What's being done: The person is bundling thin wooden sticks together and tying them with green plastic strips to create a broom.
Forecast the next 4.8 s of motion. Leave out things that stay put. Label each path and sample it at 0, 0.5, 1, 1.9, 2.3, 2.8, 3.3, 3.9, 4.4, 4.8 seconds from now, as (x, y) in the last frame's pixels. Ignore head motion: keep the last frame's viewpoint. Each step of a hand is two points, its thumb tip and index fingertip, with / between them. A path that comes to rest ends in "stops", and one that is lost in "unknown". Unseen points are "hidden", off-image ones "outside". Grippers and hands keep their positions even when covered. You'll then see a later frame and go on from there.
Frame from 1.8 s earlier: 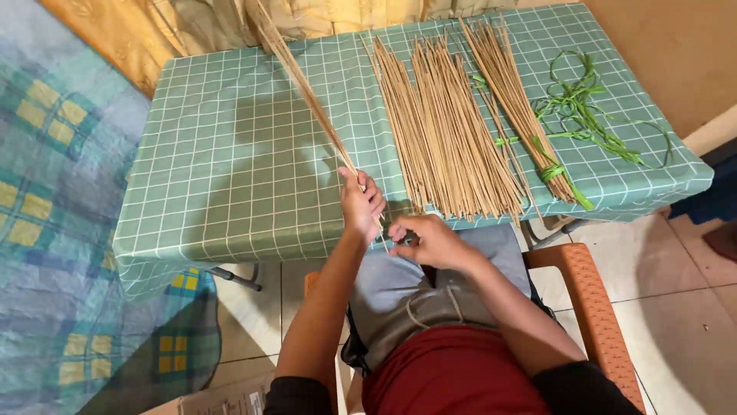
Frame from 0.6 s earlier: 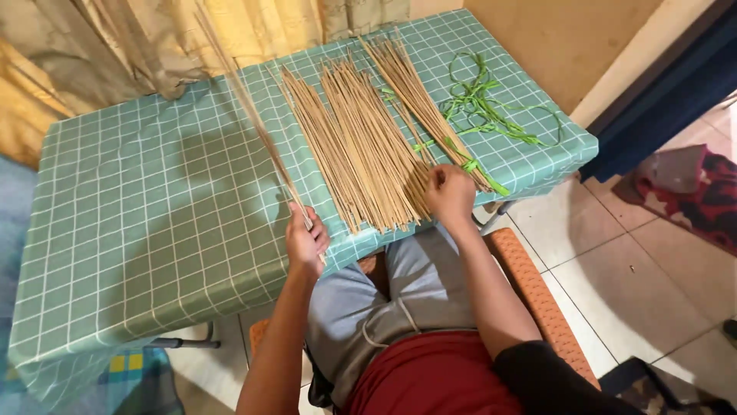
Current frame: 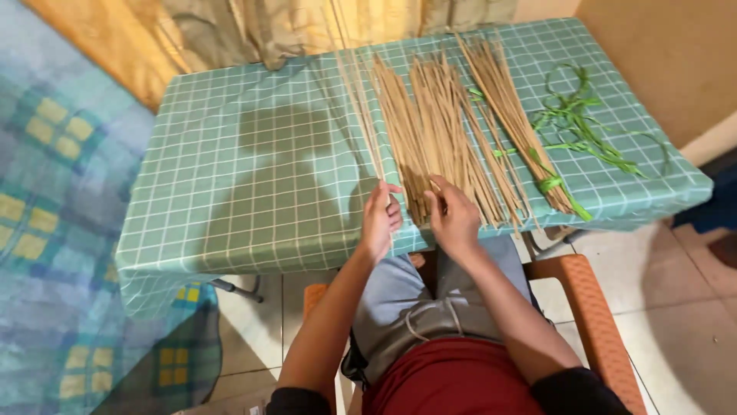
bunch of thin wooden sticks: (366, 124) (328, 133) (345, 136) (345, 121) (346, 118) (345, 124) (348, 135) (362, 136) (354, 126) (352, 128)
left hand: (382, 180)/(399, 191) (367, 177)/(380, 193) (365, 179)/(380, 190) (361, 179)/(384, 194) (362, 179)/(384, 195) (369, 176)/(389, 188) (369, 179)/(383, 196) (372, 180)/(390, 193) (365, 180)/(385, 194) (363, 179)/(384, 195)
right hand: (426, 190)/(431, 179) (388, 241)/(392, 222) (398, 247)/(400, 232) (462, 203)/(468, 187) (496, 184)/(506, 160) (434, 210)/(440, 187) (391, 245)/(391, 228) (395, 245)/(404, 234) (471, 200)/(480, 183) (503, 184)/(515, 161)

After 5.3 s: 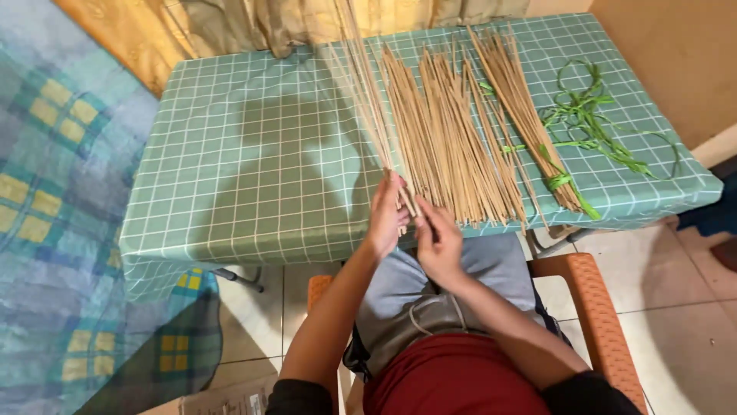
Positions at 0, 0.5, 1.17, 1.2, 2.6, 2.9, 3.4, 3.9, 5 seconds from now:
bunch of thin wooden sticks: (373, 118) (342, 131) (360, 114) (360, 114) (343, 119) (359, 122) (340, 127) (345, 107) (366, 112)
left hand: (392, 172)/(404, 186) (360, 170)/(377, 179) (369, 170)/(388, 191) (369, 171)/(387, 192) (378, 169)/(388, 186) (384, 170)/(388, 190) (348, 167)/(376, 181) (361, 167)/(383, 178) (374, 170)/(393, 185)
right hand: (421, 219)/(419, 199) (393, 258)/(397, 228) (419, 214)/(423, 206) (426, 208)/(430, 198) (402, 234)/(403, 208) (399, 240)/(398, 220) (394, 240)/(400, 224) (401, 231)/(405, 216) (513, 174)/(528, 149)

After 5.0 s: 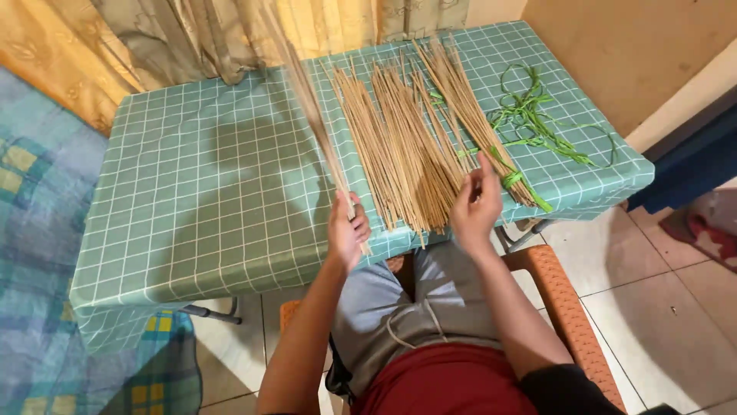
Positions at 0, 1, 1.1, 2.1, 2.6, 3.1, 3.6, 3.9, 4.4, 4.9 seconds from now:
bunch of thin wooden sticks: (320, 131) (299, 149) (307, 146) (302, 143) (275, 145) (273, 143) (287, 142) (293, 140) (286, 140) (302, 139)
left hand: (336, 188)/(357, 200) (362, 191)/(355, 194) (355, 190)/(357, 201) (314, 190)/(344, 206) (301, 192)/(332, 205) (303, 191)/(332, 206) (316, 192)/(343, 208) (320, 192)/(347, 208) (315, 191)/(340, 207) (326, 192)/(349, 208)
right hand: (468, 178)/(479, 153) (361, 242)/(354, 226) (360, 245)/(352, 229) (364, 252)/(360, 234) (362, 260)/(358, 236) (366, 260)/(360, 237) (365, 264)/(365, 240) (365, 253)/(366, 241) (397, 208)/(399, 197) (424, 185)/(425, 163)

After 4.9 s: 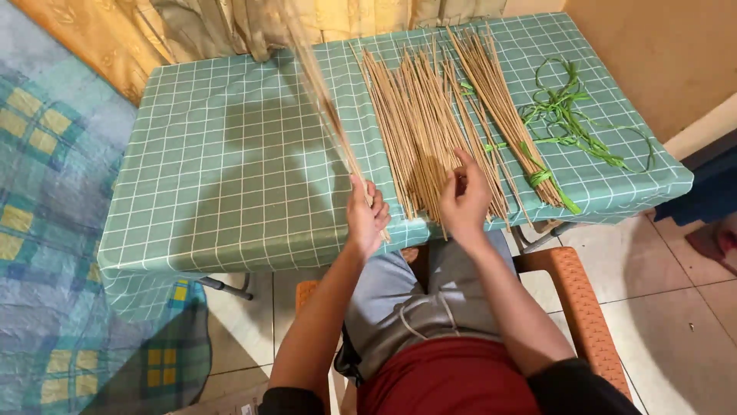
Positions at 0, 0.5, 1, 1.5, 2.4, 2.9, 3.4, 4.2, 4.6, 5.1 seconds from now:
bunch of thin wooden sticks: (332, 120) (340, 122) (322, 130) (343, 116) (346, 118) (373, 111) (363, 114) (387, 105) (377, 112) (369, 109)
left hand: (351, 175)/(373, 194) (369, 172)/(377, 194) (332, 172)/(364, 189) (349, 170)/(373, 187) (376, 164)/(393, 175) (383, 130)/(403, 159) (374, 140)/(406, 162) (397, 164)/(422, 184) (378, 169)/(400, 187) (376, 168)/(397, 186)
right hand: (451, 176)/(454, 153) (378, 235)/(380, 215) (380, 244)/(387, 228) (458, 185)/(470, 177) (451, 191)/(450, 192) (422, 213)/(421, 212) (465, 211)/(444, 201) (442, 196)/(446, 184) (453, 179)/(459, 175) (459, 177)/(461, 162)

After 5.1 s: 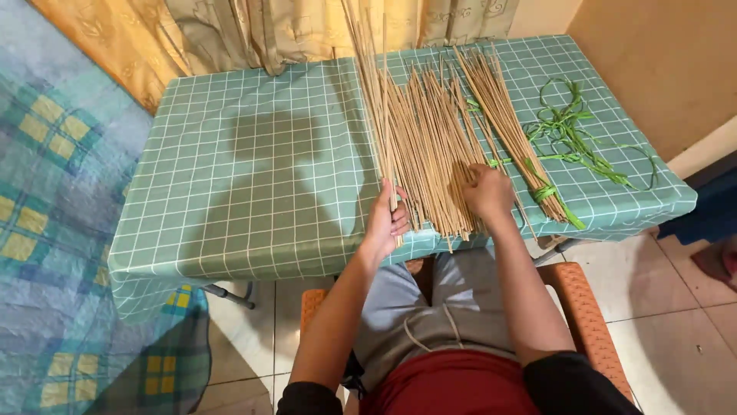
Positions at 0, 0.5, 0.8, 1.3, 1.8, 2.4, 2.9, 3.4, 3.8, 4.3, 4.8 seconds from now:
bunch of thin wooden sticks: (377, 122) (378, 123) (376, 125) (364, 132) (359, 134) (383, 138) (363, 140) (379, 140) (367, 135) (367, 132) (350, 128)
left hand: (382, 180)/(403, 198) (383, 180)/(404, 198) (382, 181)/(404, 196) (392, 181)/(400, 191) (385, 180)/(392, 193) (394, 185)/(406, 203) (372, 190)/(403, 205) (376, 184)/(399, 202) (374, 182)/(401, 199) (387, 179)/(397, 203) (366, 185)/(397, 203)
right hand: (463, 191)/(465, 176) (475, 174)/(477, 152) (476, 175)/(478, 149) (430, 200)/(425, 188) (405, 247)/(411, 244) (409, 258)/(419, 248) (412, 263)/(423, 255) (449, 195)/(458, 204) (448, 193)/(442, 198) (401, 263)/(403, 250) (408, 256)/(416, 244)

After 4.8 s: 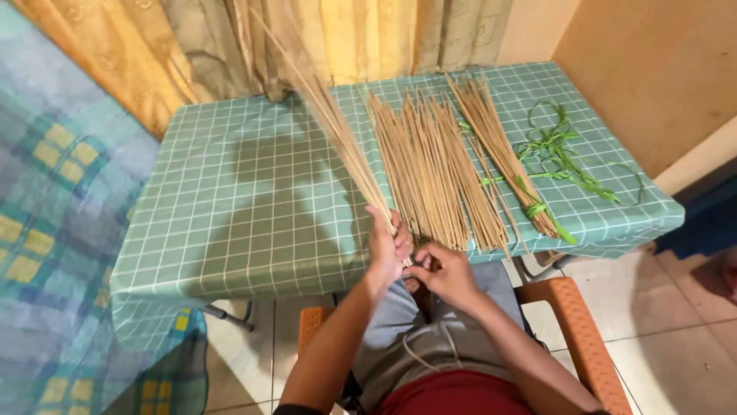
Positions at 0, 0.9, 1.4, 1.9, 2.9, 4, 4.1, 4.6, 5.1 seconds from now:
bunch of thin wooden sticks: (348, 150) (377, 149) (365, 149) (350, 150) (361, 153) (369, 153) (375, 150) (367, 147) (368, 149)
right hand: (405, 272)/(413, 260) (409, 251)/(412, 245) (445, 219)/(444, 194) (468, 200)/(473, 174) (425, 220)/(421, 214) (398, 264)/(409, 246) (407, 247)/(419, 232) (438, 226)/(449, 230) (434, 222)/(430, 222)

